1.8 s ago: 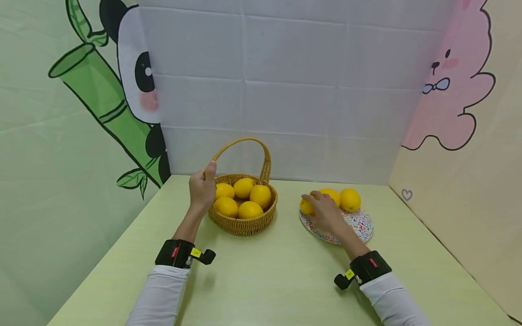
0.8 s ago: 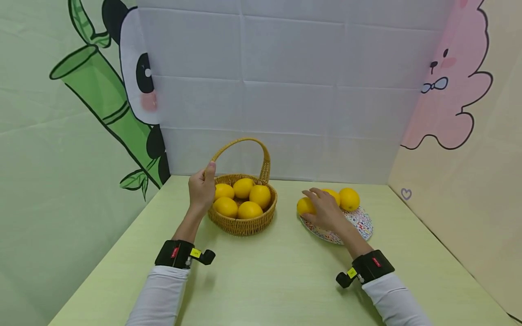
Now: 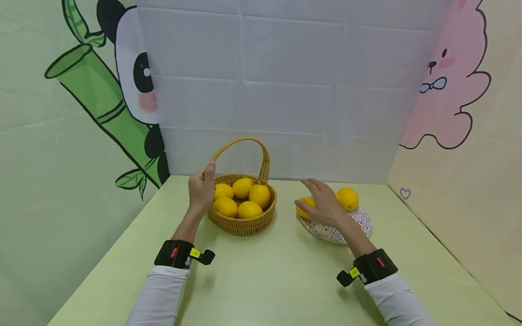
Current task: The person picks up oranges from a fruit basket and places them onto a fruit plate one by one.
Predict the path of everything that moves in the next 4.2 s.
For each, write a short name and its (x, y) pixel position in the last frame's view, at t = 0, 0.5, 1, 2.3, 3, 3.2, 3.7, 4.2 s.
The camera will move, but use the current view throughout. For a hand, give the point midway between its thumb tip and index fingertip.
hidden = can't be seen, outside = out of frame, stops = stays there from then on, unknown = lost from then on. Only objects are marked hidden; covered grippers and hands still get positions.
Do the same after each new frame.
right hand: (292, 191) (278, 188) (260, 186) (229, 200) (226, 210) (229, 212) stops

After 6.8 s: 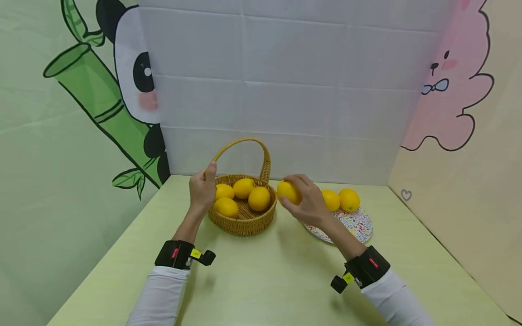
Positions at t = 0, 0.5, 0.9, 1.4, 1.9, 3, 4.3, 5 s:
yellow orange: (289, 193) (310, 196) (324, 197) (338, 197) (338, 202) (334, 212) stops
right hand: (275, 189) (297, 192) (310, 192) (323, 192) (325, 197) (321, 205) (321, 206) (320, 202)

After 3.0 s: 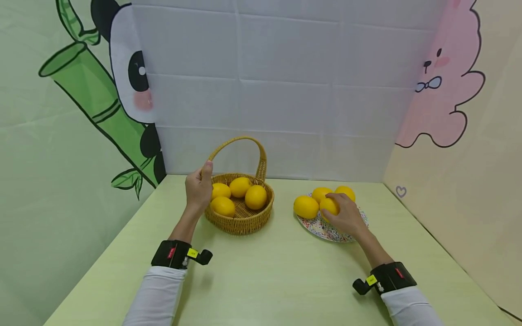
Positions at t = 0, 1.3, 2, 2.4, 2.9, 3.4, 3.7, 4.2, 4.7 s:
right hand: (316, 202) (316, 204) (316, 199) (310, 196) (293, 193) (270, 191) (257, 189) (241, 188) (237, 190)

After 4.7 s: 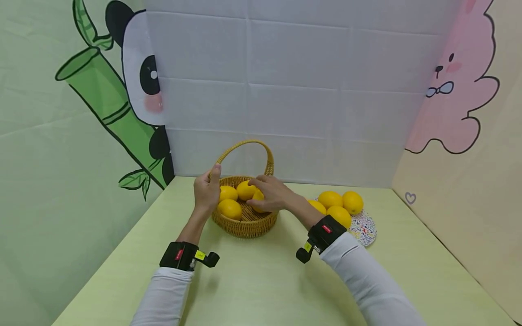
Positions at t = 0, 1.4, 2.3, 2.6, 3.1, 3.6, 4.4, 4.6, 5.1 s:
yellow orange: (262, 201) (259, 203) (259, 201) (264, 198) (274, 196) (288, 196) (309, 197) (315, 198) (333, 197)
right hand: (241, 193) (246, 203) (246, 200) (250, 197) (260, 194) (275, 195) (296, 197) (303, 198) (321, 197)

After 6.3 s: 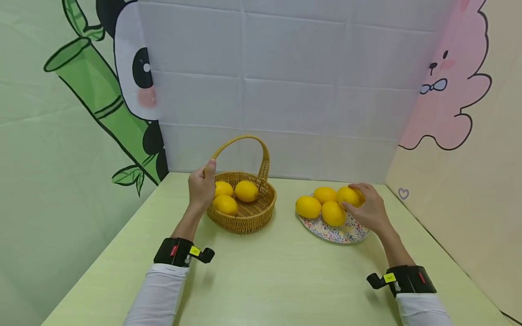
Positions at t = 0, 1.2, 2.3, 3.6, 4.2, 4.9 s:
yellow orange: (349, 198) (354, 207) (355, 212) (356, 214) stops
right hand: (338, 195) (342, 203) (341, 208) (343, 204) (337, 188) (289, 185)

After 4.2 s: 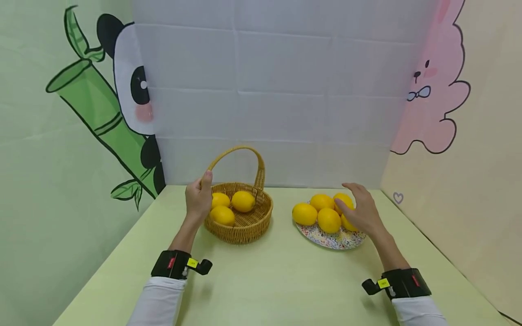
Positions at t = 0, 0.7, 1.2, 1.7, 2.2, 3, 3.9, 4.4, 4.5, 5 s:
yellow orange: (222, 216) (222, 216) (222, 216) (222, 216) (222, 216) (220, 215) (219, 213) (224, 207) (227, 206) (239, 201)
right hand: (331, 193) (284, 192) (249, 192) (228, 198) (210, 209) (207, 215) (208, 212) (213, 203) (216, 201) (229, 196)

